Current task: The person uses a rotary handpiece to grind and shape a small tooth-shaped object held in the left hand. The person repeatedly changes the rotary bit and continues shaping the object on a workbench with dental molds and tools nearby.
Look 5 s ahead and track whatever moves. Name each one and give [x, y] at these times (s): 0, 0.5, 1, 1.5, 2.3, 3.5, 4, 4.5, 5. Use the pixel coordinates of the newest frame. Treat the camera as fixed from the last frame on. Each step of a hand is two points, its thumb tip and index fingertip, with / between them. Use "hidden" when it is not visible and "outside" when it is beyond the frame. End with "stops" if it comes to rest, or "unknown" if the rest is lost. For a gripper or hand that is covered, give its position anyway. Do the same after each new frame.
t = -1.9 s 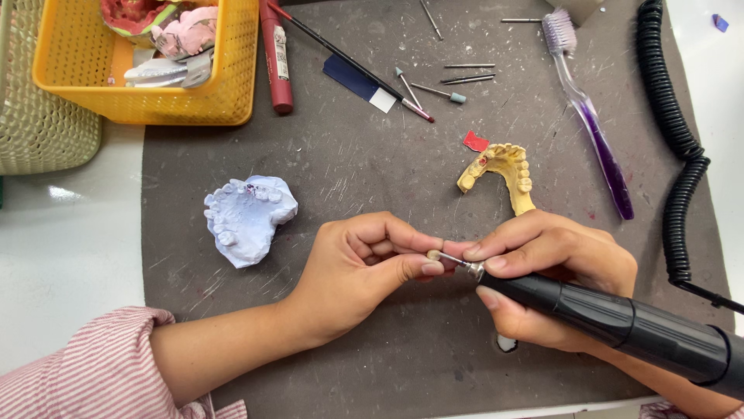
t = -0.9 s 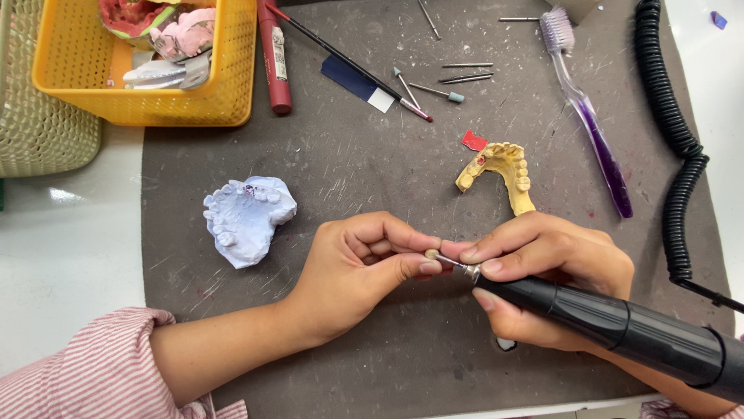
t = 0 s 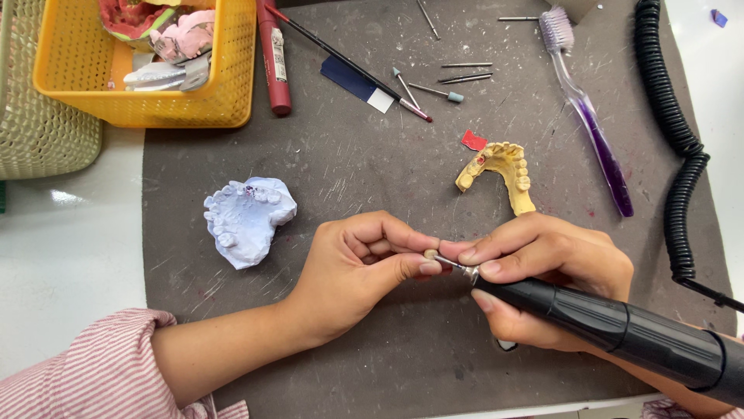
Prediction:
black rotary handpiece: [607, 322] [608, 322] [607, 322] [608, 318] [612, 291] [598, 307] [603, 299] [599, 307] [597, 310]
left hand: [422, 262]/[428, 253] [419, 260]/[428, 251] [422, 262]/[428, 252] [422, 262]/[428, 251] [422, 261]/[415, 247] [422, 247]/[436, 228] [425, 263]/[429, 249] stops
right hand: [478, 291]/[494, 272] [478, 293]/[494, 271] [480, 293]/[496, 270] [477, 290]/[496, 271] [510, 277]/[523, 249] [484, 281]/[497, 256] [496, 281]/[509, 255] [493, 288]/[506, 262] [490, 293]/[500, 268]

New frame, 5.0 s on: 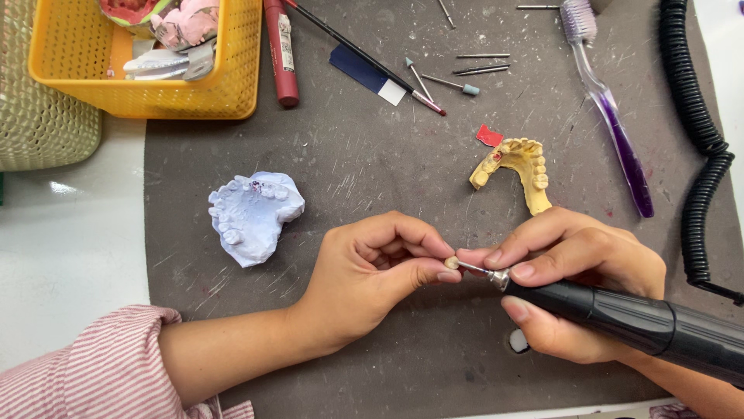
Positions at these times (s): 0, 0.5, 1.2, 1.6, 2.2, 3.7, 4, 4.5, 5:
black rotary handpiece: [625, 319] [621, 331] [621, 334] [625, 332] [654, 314] [573, 342] [563, 347] [562, 355] [569, 361]
small ivory tooth crown: [451, 263] [450, 262] [449, 260] [449, 258] [449, 254] [455, 245] [458, 248] [459, 255] [460, 263]
left hand: [440, 269]/[444, 253] [439, 265]/[442, 252] [437, 265]/[441, 251] [436, 261]/[442, 249] [433, 256]/[443, 245] [433, 250]/[459, 232] [439, 254]/[462, 240] [444, 260]/[464, 247] [442, 262]/[458, 253]
right hand: [508, 297]/[521, 272] [502, 301]/[518, 276] [500, 301]/[518, 276] [500, 299]/[519, 275] [536, 263]/[551, 244] [470, 260]/[472, 241] [468, 264]/[470, 244] [473, 269]/[473, 255] [472, 275]/[481, 257]

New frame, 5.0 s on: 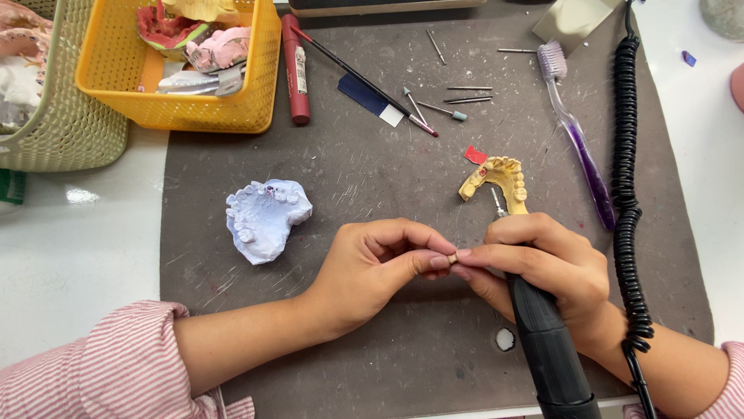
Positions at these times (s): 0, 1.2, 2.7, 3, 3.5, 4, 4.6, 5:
black rotary handpiece: [545, 338] [545, 334] [611, 312] [606, 315] [604, 313] stops
left hand: [436, 258]/[450, 252] [441, 271]/[456, 263] [441, 277]/[456, 268] [440, 277]/[450, 270] stops
right hand: [462, 269]/[470, 249] [465, 273]/[473, 253] [509, 299]/[519, 271] [501, 303]/[513, 279] [495, 300]/[504, 279] stops

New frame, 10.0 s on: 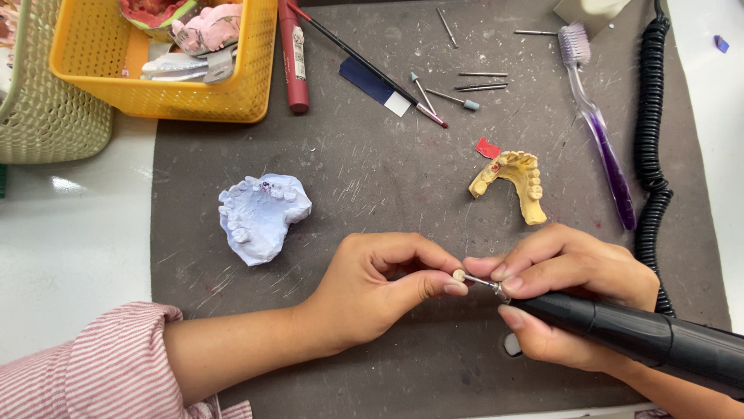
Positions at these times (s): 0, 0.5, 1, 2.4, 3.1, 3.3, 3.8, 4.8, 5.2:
black rotary handpiece: [625, 329] [626, 330] [627, 330] [626, 330] [627, 328] [632, 324] [629, 325] [634, 301] [623, 334]
right hand: [501, 308]/[514, 290] [503, 309]/[513, 289] [502, 309]/[513, 291] [500, 305]/[514, 287] [501, 302]/[514, 287] [505, 299]/[514, 283] [503, 303]/[514, 288] [525, 295]/[529, 273] [498, 310]/[512, 290]

